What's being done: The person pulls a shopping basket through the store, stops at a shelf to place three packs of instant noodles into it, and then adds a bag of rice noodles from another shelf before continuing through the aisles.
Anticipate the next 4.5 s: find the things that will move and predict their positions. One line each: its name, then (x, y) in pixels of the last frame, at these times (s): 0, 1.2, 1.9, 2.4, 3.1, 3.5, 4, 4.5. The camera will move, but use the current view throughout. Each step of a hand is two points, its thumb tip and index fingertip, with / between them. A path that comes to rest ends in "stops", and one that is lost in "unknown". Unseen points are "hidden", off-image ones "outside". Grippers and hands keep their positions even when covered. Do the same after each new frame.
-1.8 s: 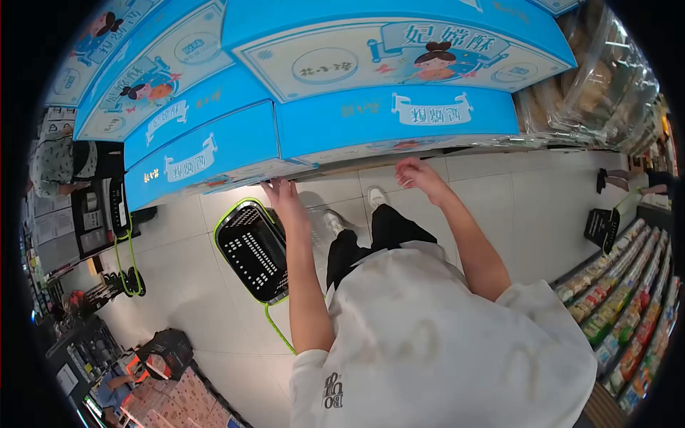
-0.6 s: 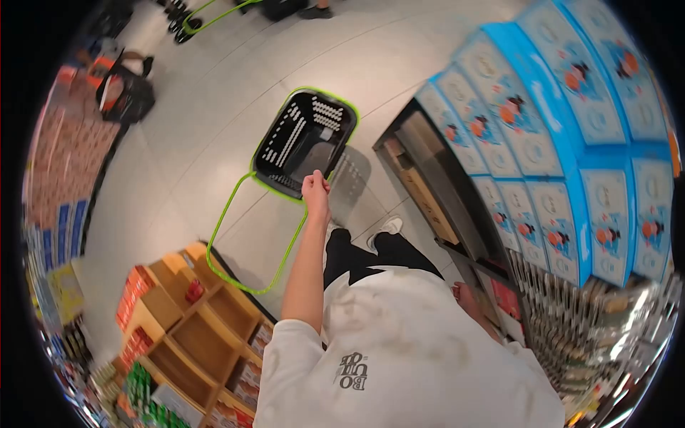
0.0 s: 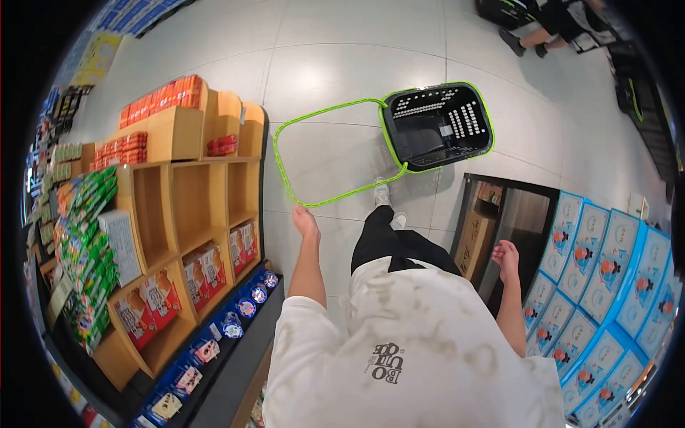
black shopping basket with green handle: (437, 127) (437, 127) (437, 127) (386, 104) (423, 133) (466, 184) (486, 227) (493, 230)
left hand: (299, 206)/(306, 211) (304, 303)/(301, 297) (275, 209)/(272, 207) (278, 176)/(277, 176) (319, 209)/(319, 217) (388, 253)/(389, 261) (419, 288)/(414, 291) (441, 278)/(441, 267)
right hand: (504, 243)/(501, 242) (468, 264)/(466, 264) (444, 220)/(442, 221) (416, 223)/(415, 222) (418, 261)/(416, 259) (409, 289)/(402, 283) (435, 286)/(430, 278) (462, 293)/(461, 285)

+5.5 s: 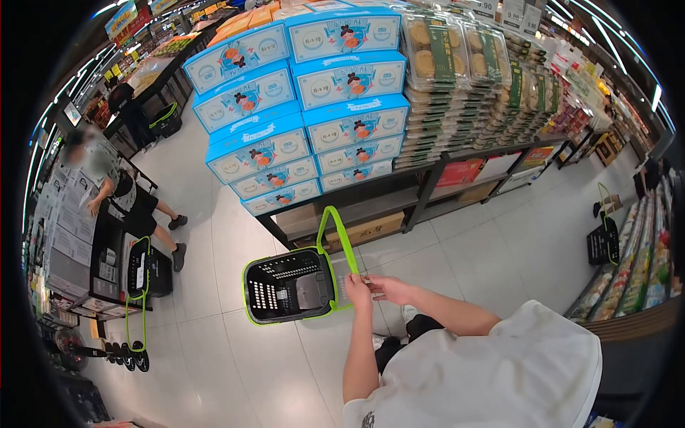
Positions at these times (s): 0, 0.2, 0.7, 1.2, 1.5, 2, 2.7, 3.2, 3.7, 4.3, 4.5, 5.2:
black shopping basket with green handle: (290, 286) (292, 284) (310, 264) (322, 250) (321, 253) (318, 259) (320, 260) (322, 258) (318, 260) (310, 267) (308, 268) (298, 270)
left hand: (355, 275)/(358, 273) (359, 269)/(363, 268) (388, 241)/(390, 241) (405, 238)/(403, 239) (391, 243)/(395, 246) (341, 261)/(348, 262) (354, 244)/(359, 245) (370, 241)/(372, 247) (410, 241)/(404, 241) (402, 244)/(403, 251) (398, 249)/(398, 256) (395, 282)/(391, 278)
right hand: (371, 279)/(361, 281) (375, 275)/(365, 275) (399, 242)/(392, 247) (410, 235)/(405, 242) (416, 218)/(409, 224) (425, 206)/(420, 209) (428, 206)/(423, 208) (427, 207)/(423, 209) (437, 216)/(432, 218) (443, 239)/(440, 240) (430, 242)/(427, 244) (399, 248)/(396, 248)

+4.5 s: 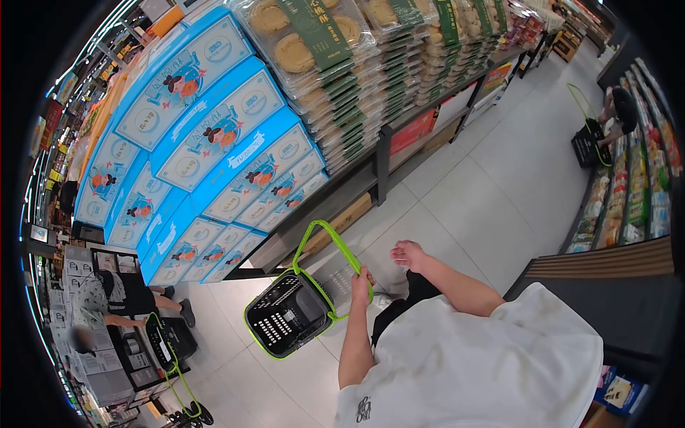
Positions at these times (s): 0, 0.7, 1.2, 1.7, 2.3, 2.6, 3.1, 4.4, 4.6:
black shopping basket with green handle: (288, 314) (279, 319) (290, 302) (303, 289) (305, 315) (311, 313) (292, 313) stops
left hand: (365, 266)/(368, 273) (375, 298)/(370, 296) (378, 287)/(376, 285) (389, 272)/(382, 269) (447, 362)/(446, 359) (487, 365)/(488, 364) (442, 362)/(440, 360) (476, 293)/(473, 294) (476, 295)/(474, 295)
right hand: (398, 244)/(395, 246) (365, 266)/(362, 266) (373, 236)/(371, 239) (374, 261)/(374, 264) (393, 259)/(393, 260) (403, 251)/(401, 253) (444, 205)/(442, 208) (414, 122)/(414, 126) (418, 117)/(420, 122)

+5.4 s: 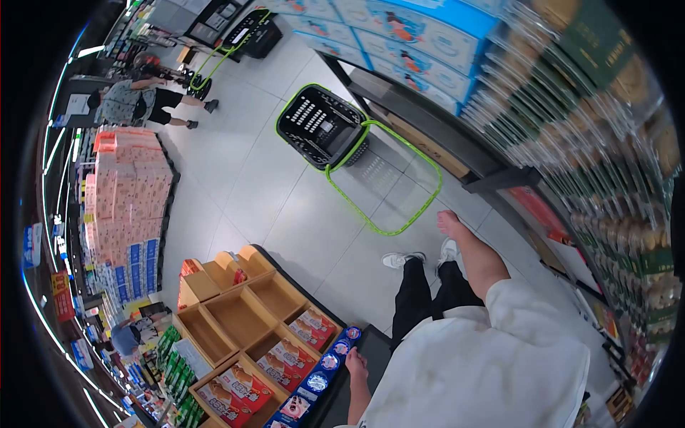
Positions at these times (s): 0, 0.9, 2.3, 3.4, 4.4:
black shopping basket with green handle: (322, 128) (320, 126) (297, 129) (295, 99) (328, 35)
left hand: (354, 349)/(356, 348) (331, 344)/(337, 342) (233, 218)/(241, 210) (196, 153)/(198, 155) (230, 60)/(236, 59)
right hand: (436, 214)/(437, 214) (419, 190)/(426, 193) (290, 196)/(293, 201) (243, 154)/(246, 155) (269, 68)/(272, 69)

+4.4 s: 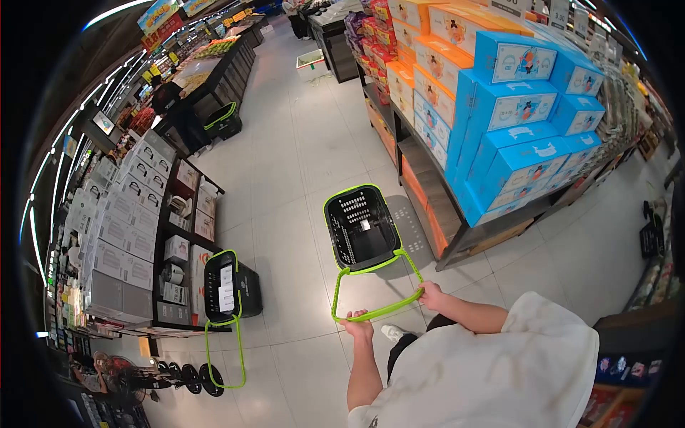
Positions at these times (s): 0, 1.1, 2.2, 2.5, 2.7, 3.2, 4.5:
black shopping basket with green handle: (362, 228) (339, 163) (325, 125) (327, 120) (331, 118) (335, 117) (326, 113)
left hand: (339, 320)/(351, 313) (305, 214)/(307, 219) (331, 135)/(330, 140) (343, 130)/(340, 136) (352, 125)/(350, 130) (364, 124)/(363, 129) (373, 112)/(376, 115)
right hand: (419, 285)/(419, 285) (377, 186)/(375, 190) (372, 144)/(372, 146) (394, 200)/(390, 204) (402, 190)/(399, 199) (404, 168)/(405, 166) (362, 163)/(371, 167)

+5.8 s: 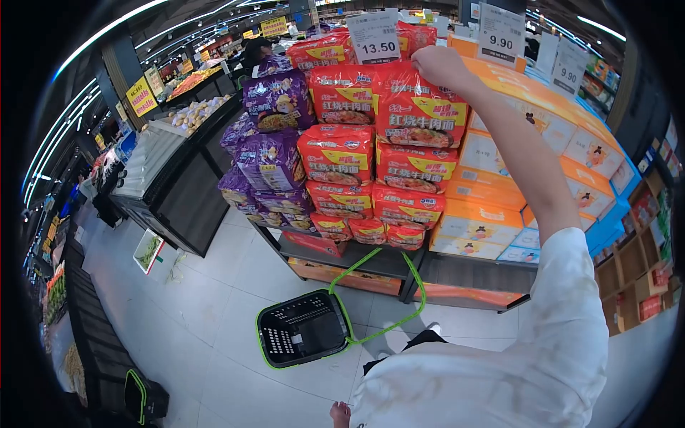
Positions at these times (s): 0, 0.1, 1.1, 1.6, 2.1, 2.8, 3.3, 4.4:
red instant noodle multipack: (420, 107) (415, 90) (366, 288) (351, 282) (344, 295) (349, 313) (374, 311) (475, 309)
left hand: (333, 401)/(337, 401) (321, 396)/(325, 395) (344, 295)/(369, 282) (343, 290)/(368, 276) (330, 298)/(355, 283) (334, 306)/(362, 289) (355, 301)/(384, 286) (461, 301)/(484, 286)
right hand: (417, 63)/(419, 61) (413, 44)/(414, 41) (382, 257)/(389, 256) (380, 231)/(385, 224) (387, 286)/(379, 283) (377, 322)/(397, 310) (399, 312)/(401, 309) (539, 273)/(533, 265)

